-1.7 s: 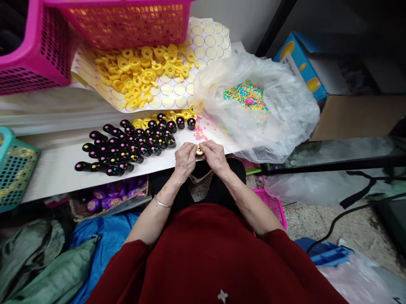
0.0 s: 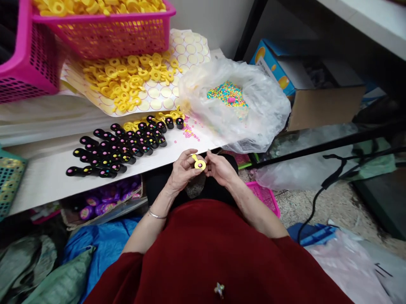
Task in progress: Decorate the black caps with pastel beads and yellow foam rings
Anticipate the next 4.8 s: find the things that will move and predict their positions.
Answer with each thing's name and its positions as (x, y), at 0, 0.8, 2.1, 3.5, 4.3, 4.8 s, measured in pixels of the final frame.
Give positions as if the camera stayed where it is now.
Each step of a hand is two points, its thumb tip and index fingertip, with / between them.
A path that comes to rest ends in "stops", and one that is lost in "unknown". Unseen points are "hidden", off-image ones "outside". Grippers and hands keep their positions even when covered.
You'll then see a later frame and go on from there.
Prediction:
yellow ring with a stem: (199, 164) (198, 178) (189, 174) hidden hidden hidden
black cap with pastel beads: (162, 141) (162, 141) (162, 141) (171, 147) stops
left hand: (202, 170)/(197, 151) (201, 186)/(201, 163) (192, 185)/(192, 169) (177, 149)/(171, 144) (178, 148)/(171, 142) (177, 151)/(175, 144)
right hand: (204, 150)/(203, 161) (198, 181)/(189, 176) (184, 177)/(181, 168) (186, 148)/(187, 149) (188, 149)/(187, 151) (174, 144)/(174, 148)

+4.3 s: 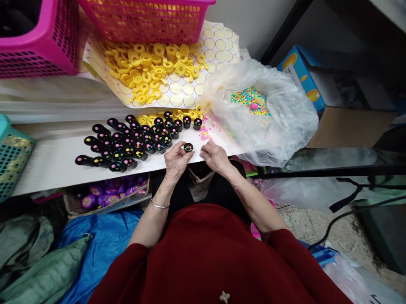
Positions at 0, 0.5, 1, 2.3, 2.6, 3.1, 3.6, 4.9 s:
right hand: (203, 152)/(201, 153) (191, 146)/(189, 149) (191, 145)/(189, 149) (194, 142)/(193, 144) (195, 141)/(192, 142) (209, 132)/(205, 133) (204, 138)/(202, 140) (194, 147)/(192, 152)

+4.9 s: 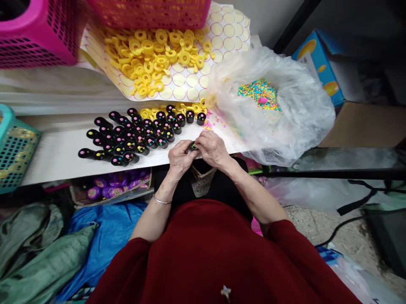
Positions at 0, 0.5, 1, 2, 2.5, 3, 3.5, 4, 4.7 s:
black cap with pastel beads: (193, 146) (193, 147) (192, 147) (193, 146) (195, 146) (192, 146) (204, 151) (203, 149) (201, 147)
left hand: (197, 150)/(196, 143) (196, 150)/(196, 144) (195, 149)/(196, 144) (196, 149)/(195, 142) (200, 149)/(196, 144) (195, 148)/(193, 142) (206, 155)/(212, 147) (205, 152)/(210, 143) (207, 154)/(202, 142)
right hand: (196, 143)/(195, 148) (197, 143)/(195, 148) (195, 146)/(196, 150) (196, 143)/(192, 146) (205, 135)/(203, 137) (207, 137)/(204, 138) (224, 127)/(205, 137) (225, 132)/(208, 138) (208, 142)/(204, 137)

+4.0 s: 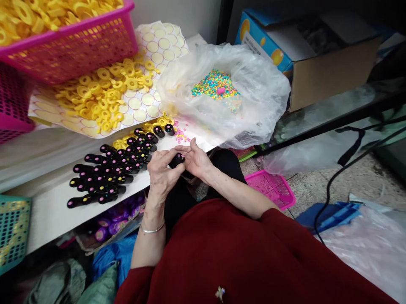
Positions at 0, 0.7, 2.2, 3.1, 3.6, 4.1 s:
right hand: (194, 136)/(178, 148) (183, 150)/(177, 147) (190, 148)/(189, 151) (176, 155)/(177, 160) (176, 158)/(177, 163) (177, 148)/(178, 150)

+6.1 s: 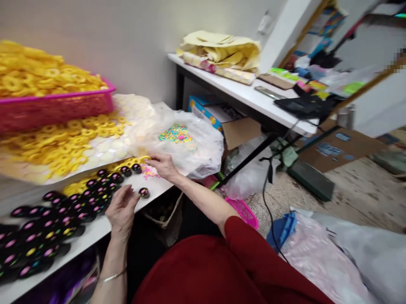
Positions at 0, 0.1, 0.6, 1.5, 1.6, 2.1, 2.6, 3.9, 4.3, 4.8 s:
yellow ring with a stem: (145, 160) (148, 166) (140, 184) (144, 192) (143, 192) (146, 192) (147, 190) (146, 190) (149, 191) (149, 193)
left hand: (140, 192)/(132, 185) (135, 193)/(127, 188) (139, 184)/(137, 182) (136, 191)/(137, 190) (137, 190)/(140, 190) (142, 190)/(144, 188) (142, 187)/(144, 188) (146, 192)/(141, 187) (157, 193)/(152, 188) (157, 195)/(153, 191)
right hand: (144, 160)/(143, 160) (146, 169)/(145, 166) (143, 192)/(139, 180) (143, 198)/(141, 191) (143, 197)/(142, 191) (143, 196)/(141, 193) (141, 196)/(138, 191) (150, 193)/(151, 186) (154, 182)/(155, 185) (155, 195)/(155, 190)

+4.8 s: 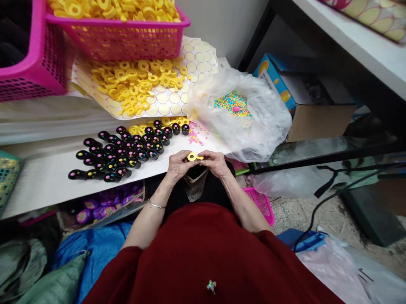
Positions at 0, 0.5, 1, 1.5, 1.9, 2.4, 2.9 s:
black cap with pastel beads: (191, 159) (209, 177) hidden hidden hidden hidden hidden
yellow ring with a stem: (193, 156) (210, 177) (225, 197) (213, 189) hidden hidden hidden
left hand: (201, 161)/(196, 155) (214, 181)/(213, 178) (227, 199)/(227, 195) (217, 193)/(217, 189) (170, 144)/(167, 140) (156, 121)/(154, 122) unknown
right hand: (199, 161)/(198, 155) (209, 185)/(205, 165) (222, 204)/(218, 188) (208, 192)/(204, 183) (201, 173)/(199, 167) (203, 147)/(200, 148) (200, 140)/(197, 142)

